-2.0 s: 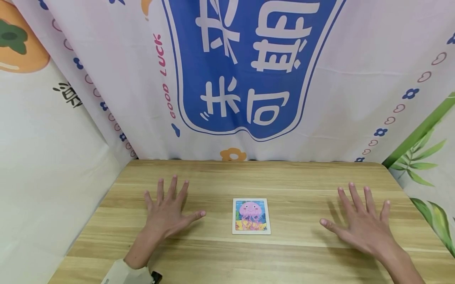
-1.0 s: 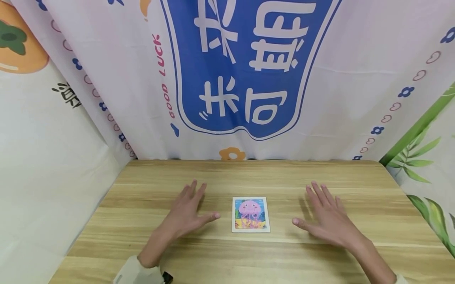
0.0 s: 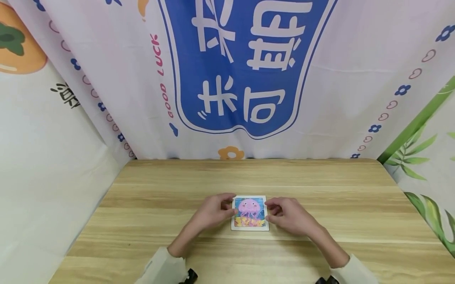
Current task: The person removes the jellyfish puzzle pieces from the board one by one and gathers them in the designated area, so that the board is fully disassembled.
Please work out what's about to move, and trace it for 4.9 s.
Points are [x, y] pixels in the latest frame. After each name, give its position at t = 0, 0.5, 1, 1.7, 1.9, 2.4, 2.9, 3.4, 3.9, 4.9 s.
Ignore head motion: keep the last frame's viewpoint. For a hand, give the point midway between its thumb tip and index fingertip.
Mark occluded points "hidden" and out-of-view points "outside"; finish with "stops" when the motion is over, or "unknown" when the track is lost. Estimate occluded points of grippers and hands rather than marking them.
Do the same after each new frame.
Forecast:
left hand: [230, 203] [234, 200] [235, 199] [236, 198] [236, 199] [234, 207] [234, 210] stops
right hand: [260, 211] [262, 209] [261, 208] [262, 205] [261, 201] [250, 193] [242, 195] [238, 197] stops

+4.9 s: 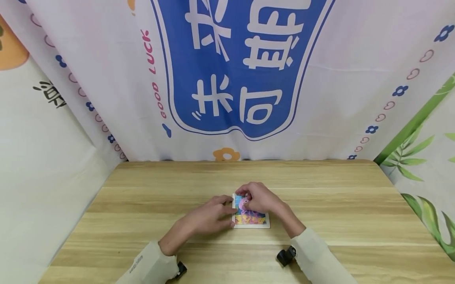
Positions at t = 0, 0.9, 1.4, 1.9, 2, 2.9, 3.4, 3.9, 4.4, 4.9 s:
blue and pink corner puzzle piece: [240, 201] [240, 200] [240, 200] [242, 197] [245, 198] [277, 199] stops
right hand: [233, 200] [233, 199] [233, 196] [236, 193] [239, 193] [269, 193] stops

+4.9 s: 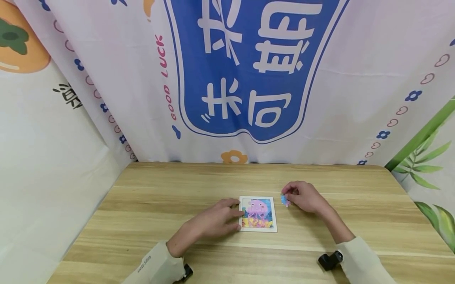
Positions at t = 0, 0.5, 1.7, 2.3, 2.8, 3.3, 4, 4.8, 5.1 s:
left hand: [236, 220] [244, 220] [247, 223] stops
right hand: [277, 195] [258, 198] [250, 204] [251, 205] [252, 206] [252, 203] [252, 201] stops

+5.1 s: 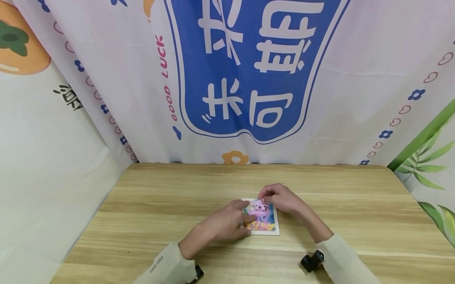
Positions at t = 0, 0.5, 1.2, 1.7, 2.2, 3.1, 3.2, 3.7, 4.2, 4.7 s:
pink jellyfish face puzzle piece: [261, 205] [273, 203] [295, 205] [305, 206] [304, 205] [302, 202] [302, 202] [302, 203] hidden hidden
right hand: [255, 200] [268, 198] [289, 200] [299, 202] [298, 201] [296, 199] [296, 199] [296, 199] [288, 199] [273, 203]

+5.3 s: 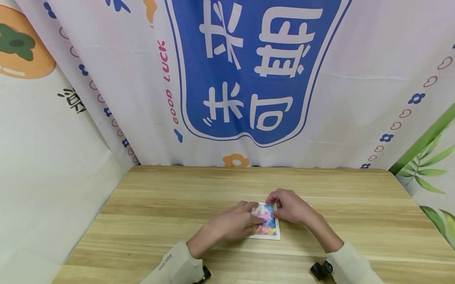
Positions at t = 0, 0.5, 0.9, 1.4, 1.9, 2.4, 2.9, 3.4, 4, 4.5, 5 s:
blue corner puzzle piece with pink tab: [269, 210] [269, 210] [269, 210] [269, 210] [269, 210] [269, 209] [268, 209] [273, 208] [289, 207] [302, 208] [315, 209]
right hand: [262, 210] [262, 210] [261, 210] [261, 210] [261, 209] [262, 205] [261, 206] [267, 203] [281, 202] [293, 203] [308, 203]

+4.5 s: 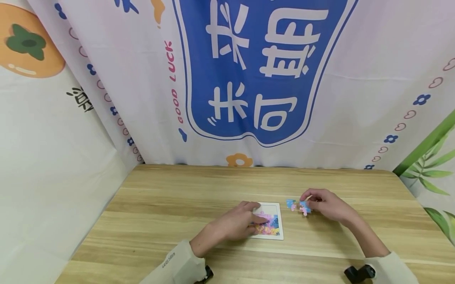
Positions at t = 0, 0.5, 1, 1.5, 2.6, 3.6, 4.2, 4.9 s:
blue corner puzzle piece with pink tab: [305, 208] [319, 208] [323, 209] stops
right hand: [297, 203] [311, 203] [315, 204] [315, 203] [315, 204] [315, 203] [293, 204] [264, 210]

